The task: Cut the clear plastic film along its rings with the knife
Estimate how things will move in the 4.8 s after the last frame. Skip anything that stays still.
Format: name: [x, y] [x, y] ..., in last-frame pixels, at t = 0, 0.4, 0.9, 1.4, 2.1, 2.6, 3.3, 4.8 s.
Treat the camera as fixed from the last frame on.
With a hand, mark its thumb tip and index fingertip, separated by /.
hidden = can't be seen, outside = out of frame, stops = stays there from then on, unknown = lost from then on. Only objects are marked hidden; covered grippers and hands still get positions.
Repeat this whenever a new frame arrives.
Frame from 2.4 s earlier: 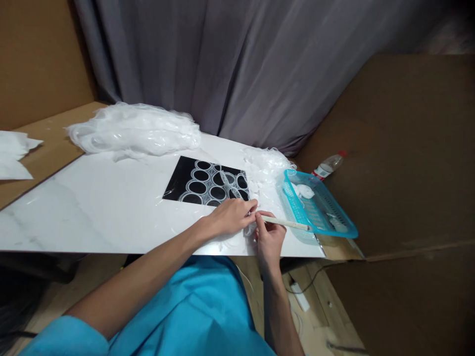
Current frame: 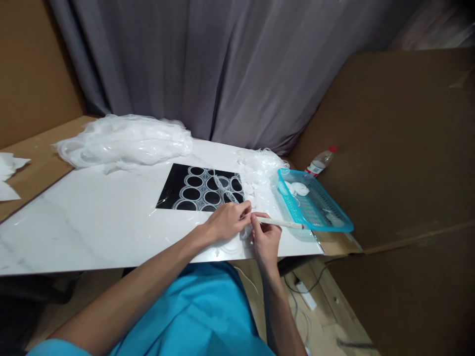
white craft knife: [278, 222] [276, 222] [286, 225] [317, 232] [330, 234] [316, 231] [323, 230] [317, 229]
clear plastic film with rings: [217, 203] [220, 206] [225, 206] stops
left hand: [253, 215]/[249, 218] [233, 178]/[232, 192] [246, 208]/[249, 203] [247, 228]/[248, 218] [276, 223]/[274, 229] [277, 223]/[276, 225] [270, 212]/[265, 217] [268, 212]/[261, 217]
right hand: [252, 214]/[249, 215] [252, 213]/[250, 217] [266, 212]/[261, 215] [291, 216]/[286, 218] [300, 221]/[293, 220] [289, 221]/[283, 222] [308, 221]/[301, 221] [296, 220]/[289, 220]

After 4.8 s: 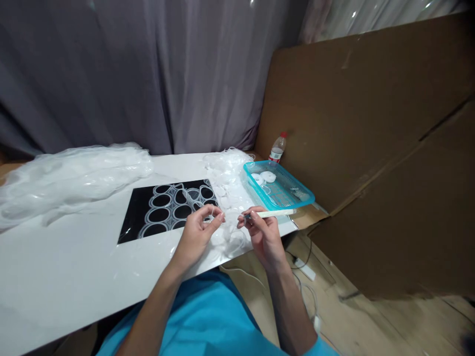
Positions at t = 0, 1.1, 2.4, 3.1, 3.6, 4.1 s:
white craft knife: [270, 214] [264, 215] [258, 218] [262, 222] [269, 218] [253, 229]
left hand: [226, 212]/[224, 218] [229, 222]/[230, 226] [230, 220]/[229, 221] [224, 218]/[226, 220] [211, 211]/[210, 213] [217, 213]/[216, 218]
right hand: [251, 211]/[247, 213] [241, 213]/[237, 214] [237, 212]/[233, 213] [238, 214]/[235, 211] [246, 211]/[242, 212] [236, 218]/[226, 231]

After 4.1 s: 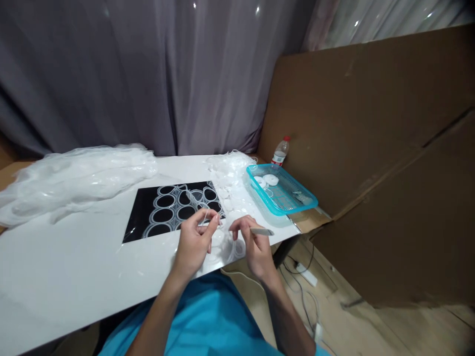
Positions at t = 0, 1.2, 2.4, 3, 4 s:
white craft knife: [258, 231] [330, 242] hidden [165, 184] [159, 183]
left hand: [223, 215]/[221, 220] [167, 209]/[169, 215] [119, 163]/[121, 168] [134, 182]/[125, 189] [151, 195]/[149, 202]
right hand: [242, 220]/[230, 233] [287, 224]/[288, 229] unknown

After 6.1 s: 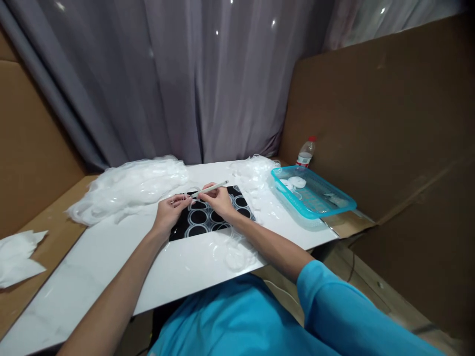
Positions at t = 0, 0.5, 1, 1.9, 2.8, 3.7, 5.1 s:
white craft knife: [209, 189] [210, 193] [209, 196] [209, 198] [208, 202] [208, 203] [212, 197]
right hand: [199, 193]/[204, 191] [199, 193]/[202, 197] [198, 195]/[198, 197] [197, 197]/[196, 199] [196, 201]/[194, 201] [198, 201]/[202, 204] [198, 195]/[207, 198]

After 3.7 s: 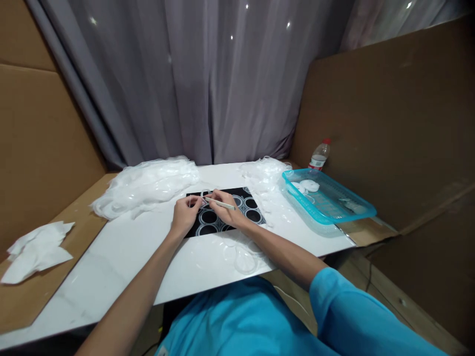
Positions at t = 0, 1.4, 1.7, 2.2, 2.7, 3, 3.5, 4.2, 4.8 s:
white craft knife: [220, 204] [224, 198] [223, 199] [219, 203] [218, 206] [218, 206] [219, 203] [221, 203] [309, 172]
left hand: [204, 198]/[205, 199] [207, 199]/[207, 200] [207, 200]/[207, 198] [205, 200]/[205, 197] [204, 202]/[205, 199] [206, 202]/[207, 199] [205, 202]/[206, 198] [204, 198]/[204, 200] [195, 197]/[195, 200]
right hand: [210, 202]/[213, 204] [210, 195]/[218, 199] [211, 198]/[217, 201] [209, 201]/[215, 205] [207, 203]/[208, 206] [206, 202]/[209, 207] [209, 200]/[210, 204] [213, 198]/[214, 202] [300, 165]/[301, 169]

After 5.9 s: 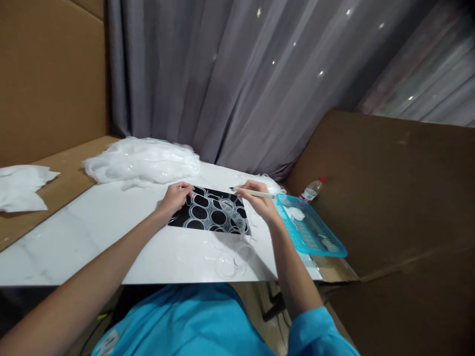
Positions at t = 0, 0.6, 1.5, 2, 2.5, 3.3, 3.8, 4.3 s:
white craft knife: [252, 193] [207, 190] [240, 195] [246, 196] [239, 202] [241, 183] [235, 191] [246, 191]
clear plastic film with rings: [221, 224] [214, 221] [219, 224] [219, 224] [219, 224] [220, 215] [218, 224] [219, 217]
left hand: [195, 187]/[194, 189] [182, 182]/[184, 180] [162, 189]/[168, 181] [188, 158]/[181, 166] [201, 182]/[200, 183] [203, 182]/[201, 187] [201, 179]/[200, 182] [224, 188]/[228, 192]
right hand: [238, 189]/[240, 194] [193, 187]/[197, 191] [232, 190]/[232, 195] [241, 189]/[240, 195] [231, 195]/[232, 201] [234, 176]/[236, 182] [231, 186]/[232, 190] [236, 186]/[240, 193]

